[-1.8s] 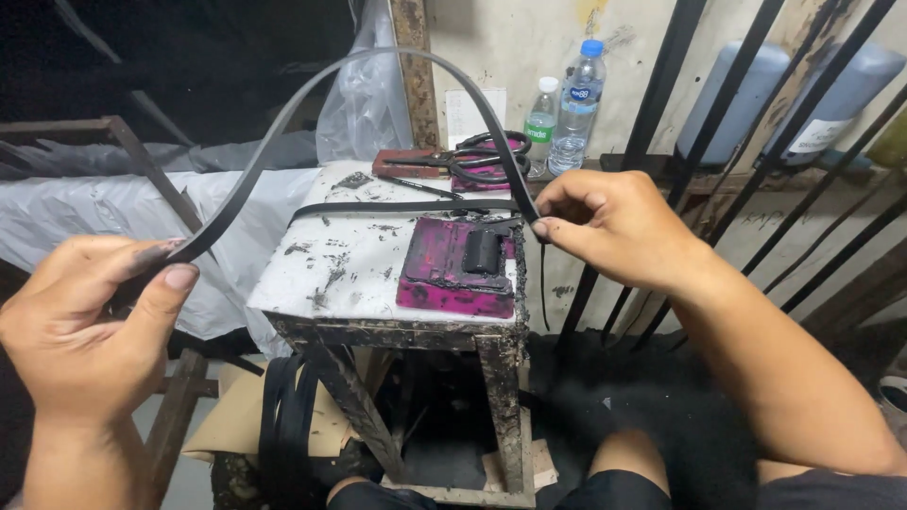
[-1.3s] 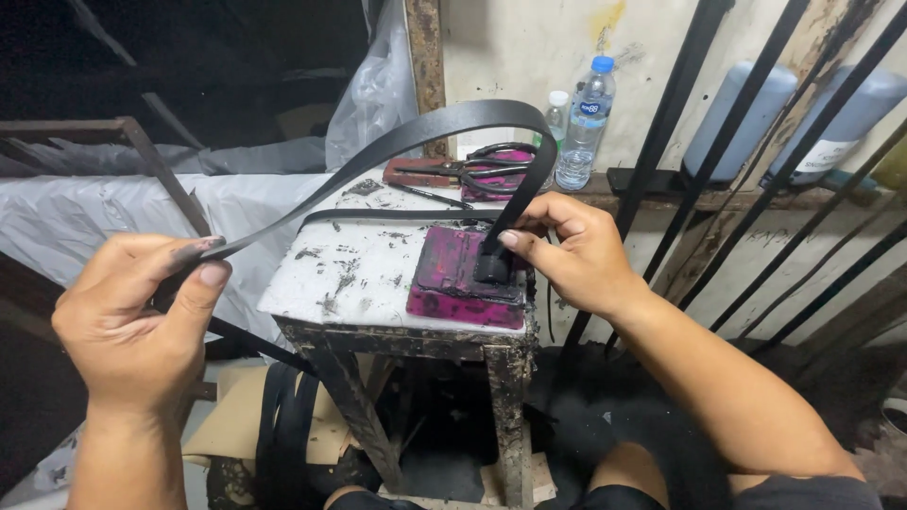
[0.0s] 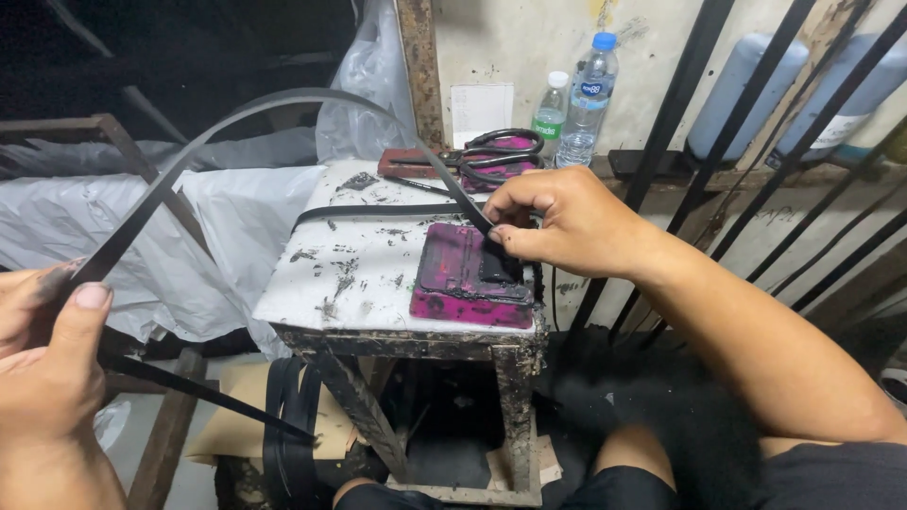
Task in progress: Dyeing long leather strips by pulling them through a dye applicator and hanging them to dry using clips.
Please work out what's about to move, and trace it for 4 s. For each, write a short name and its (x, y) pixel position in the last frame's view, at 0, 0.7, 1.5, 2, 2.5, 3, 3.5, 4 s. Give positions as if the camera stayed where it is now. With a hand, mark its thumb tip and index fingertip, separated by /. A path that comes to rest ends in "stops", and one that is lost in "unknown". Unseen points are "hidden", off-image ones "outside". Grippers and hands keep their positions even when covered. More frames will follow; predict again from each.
long black leather strip: (234, 116) (198, 214) (338, 244) (444, 244) (470, 241) (509, 241) (539, 244) (560, 247)
left hand: (92, 289)/(78, 266) (62, 300)/(44, 283) (280, 262)/(275, 230) (415, 245)/(424, 234) (436, 247)/(440, 239) (467, 244)/(470, 237) (478, 246)/(473, 243) (474, 251)/(471, 243)
right hand: (495, 233)/(492, 229) (484, 245)/(460, 230) (489, 252)/(473, 246) (493, 243)/(479, 239) (527, 241)/(516, 240) (577, 239)/(570, 240) (646, 249)/(639, 246) (733, 269)/(726, 261)

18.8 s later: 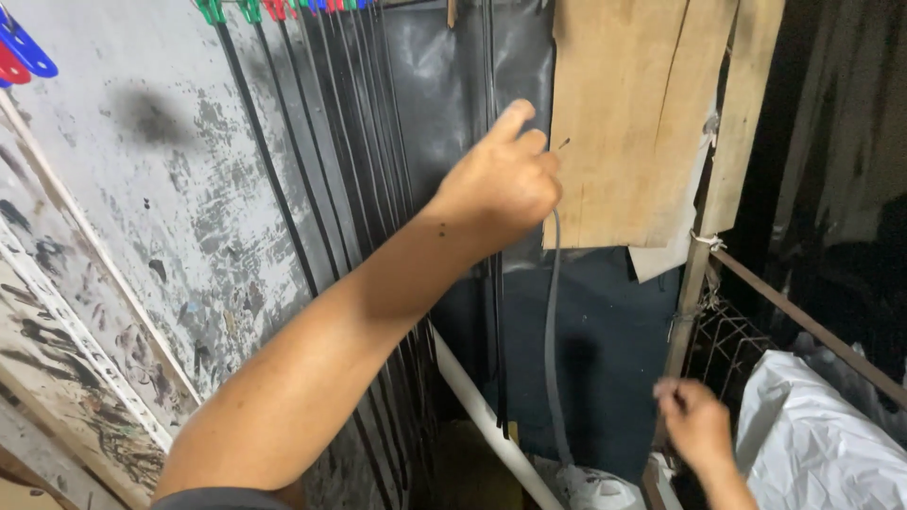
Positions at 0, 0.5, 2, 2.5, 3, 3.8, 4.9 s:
long black leather strip: (551, 333) (561, 364) hidden hidden (588, 339) outside (342, 421)
left hand: (513, 166)/(523, 203) (582, 187)/(574, 220) unknown
right hand: (665, 393)/(661, 393) (603, 267)/(610, 260) unknown

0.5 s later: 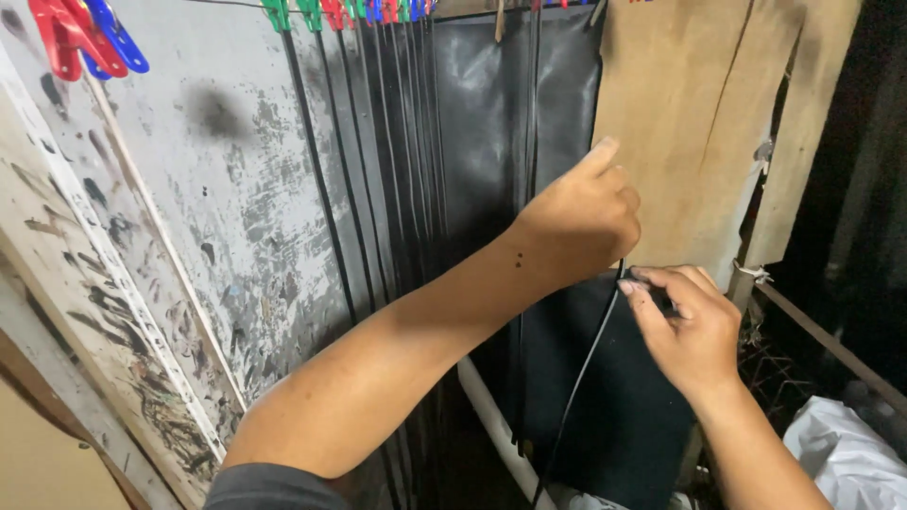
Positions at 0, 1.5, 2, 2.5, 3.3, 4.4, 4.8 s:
long black leather strip: (581, 375) hidden hidden (612, 357) (412, 500) (367, 401) (347, 399)

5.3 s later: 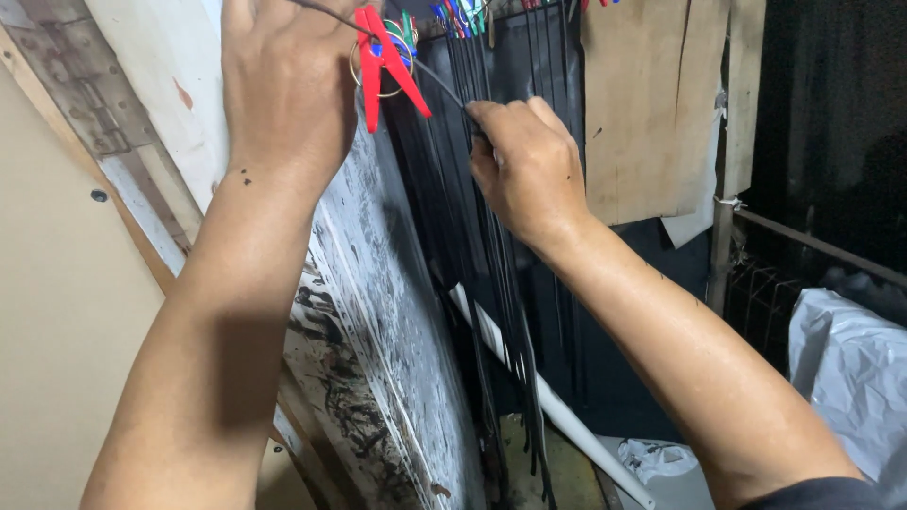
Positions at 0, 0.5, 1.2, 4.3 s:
long black leather strip: (522, 326) (488, 337) (485, 333) hidden
left hand: (366, 24)/(380, 49) (333, 148)/(335, 78) (419, 452)/(406, 408) unknown
right hand: (491, 134)/(473, 113) (461, 154)/(433, 123) (457, 135)/(438, 117) unknown

